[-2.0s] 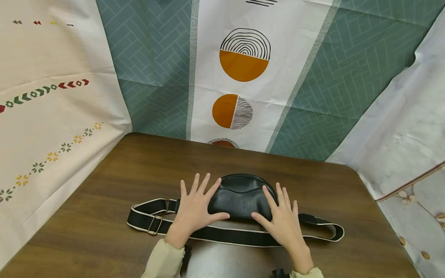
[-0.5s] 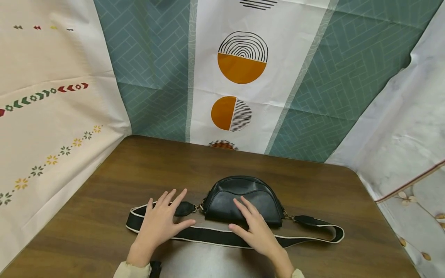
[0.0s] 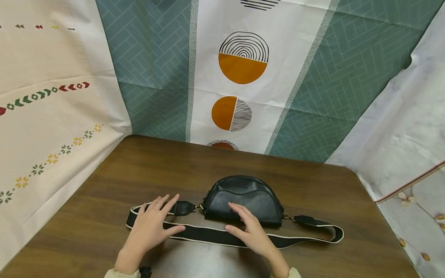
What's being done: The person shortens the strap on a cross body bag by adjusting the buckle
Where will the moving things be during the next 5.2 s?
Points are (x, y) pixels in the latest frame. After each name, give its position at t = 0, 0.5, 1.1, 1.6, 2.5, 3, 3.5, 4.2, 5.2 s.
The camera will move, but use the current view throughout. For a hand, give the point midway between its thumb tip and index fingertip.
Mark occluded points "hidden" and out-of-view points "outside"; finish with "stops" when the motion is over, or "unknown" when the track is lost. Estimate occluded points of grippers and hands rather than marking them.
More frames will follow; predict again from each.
black bag strap with cream edges: (216, 236) (216, 236) (216, 236) (210, 232) (208, 235) (205, 237) (204, 230) (209, 221) (225, 223)
left hand: (180, 212) (166, 219) (159, 228) (155, 230) (156, 230) (164, 230) (179, 225) (201, 224) (218, 225)
right hand: (225, 216) (223, 219) (222, 220) (222, 221) (222, 222) (220, 223) (218, 223) (218, 222) (225, 224)

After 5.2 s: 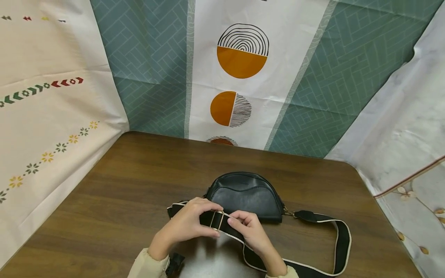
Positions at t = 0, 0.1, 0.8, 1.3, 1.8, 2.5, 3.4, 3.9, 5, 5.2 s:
right hand: (225, 222) (225, 223) (224, 224) (225, 225) (231, 225) (226, 225) (230, 224) (228, 223) (235, 224) (234, 224)

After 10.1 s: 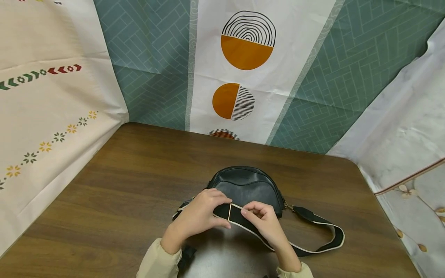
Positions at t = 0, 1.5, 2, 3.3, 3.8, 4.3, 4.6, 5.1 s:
black bag strap with cream edges: (236, 215) (241, 221) (239, 218) (242, 218) (242, 218) (243, 223) (245, 224) (247, 220)
left hand: (230, 217) (235, 220) (232, 218) (232, 219) (233, 220) (237, 223) (240, 222) (242, 221)
right hand: (239, 213) (235, 213) (243, 214) (249, 217) (250, 218) (244, 218) (240, 215) (237, 218)

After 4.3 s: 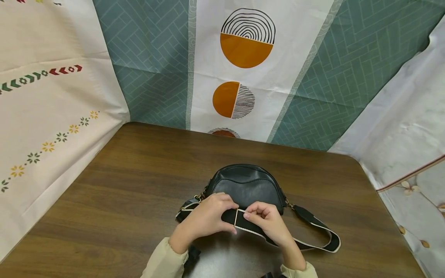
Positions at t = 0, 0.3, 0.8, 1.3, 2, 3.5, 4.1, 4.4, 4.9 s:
black bag strap with cream edges: (243, 222) (244, 222) (246, 219) (243, 216) (236, 209) (237, 210) (232, 212) (228, 212) (229, 215)
left hand: (236, 222) (239, 221) (241, 220) (236, 219) (214, 207) (203, 217) (187, 212) (180, 202) (170, 200)
right hand: (244, 217) (240, 213) (236, 217) (230, 213) (235, 213) (239, 216) (246, 217) (248, 217) (249, 218)

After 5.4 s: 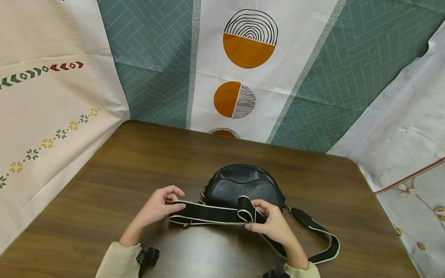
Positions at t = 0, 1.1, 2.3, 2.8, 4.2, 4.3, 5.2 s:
black bag strap with cream edges: (229, 216) (231, 216) (235, 216) (239, 217) (236, 213) stops
left hand: (182, 203) (218, 210) (229, 214) (233, 217) (205, 209) (203, 209) (201, 206)
right hand: (245, 217) (244, 216) (245, 215) (245, 216) (255, 216) stops

